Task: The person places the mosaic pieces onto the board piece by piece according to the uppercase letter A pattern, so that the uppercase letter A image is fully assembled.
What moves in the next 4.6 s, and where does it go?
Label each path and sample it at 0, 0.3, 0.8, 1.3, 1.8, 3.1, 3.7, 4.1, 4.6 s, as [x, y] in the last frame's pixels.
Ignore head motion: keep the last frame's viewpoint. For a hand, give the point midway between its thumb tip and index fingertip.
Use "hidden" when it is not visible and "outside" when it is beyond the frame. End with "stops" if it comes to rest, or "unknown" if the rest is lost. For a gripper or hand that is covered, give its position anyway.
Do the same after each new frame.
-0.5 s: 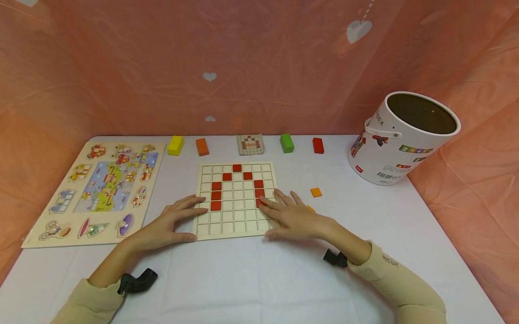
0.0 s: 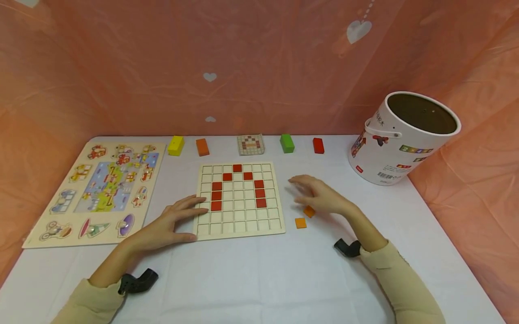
orange square mosaic tile: [316, 192] [316, 192] [313, 192] [258, 183] [230, 191] [228, 195] stops
orange square mosaic tile: [309, 212] [309, 212] [309, 212] [309, 212] [309, 212] [309, 212] [310, 213] [311, 213] [285, 197]
right hand: [288, 193] [311, 190] [308, 192] [254, 183] [226, 188] [278, 203] [302, 216] [302, 216] [278, 199]

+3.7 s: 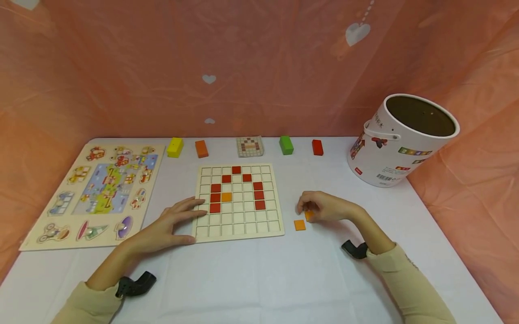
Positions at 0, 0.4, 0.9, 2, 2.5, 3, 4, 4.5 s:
orange square mosaic tile: [309, 215] [310, 214] [284, 198] [239, 194] stops
orange square mosaic tile: [299, 225] [299, 225] [299, 225] [299, 225] [299, 225] [299, 225] [298, 221] [262, 195]
right hand: [301, 218] [301, 218] [277, 201] [234, 192] [234, 194] [255, 193] [292, 223] [258, 196]

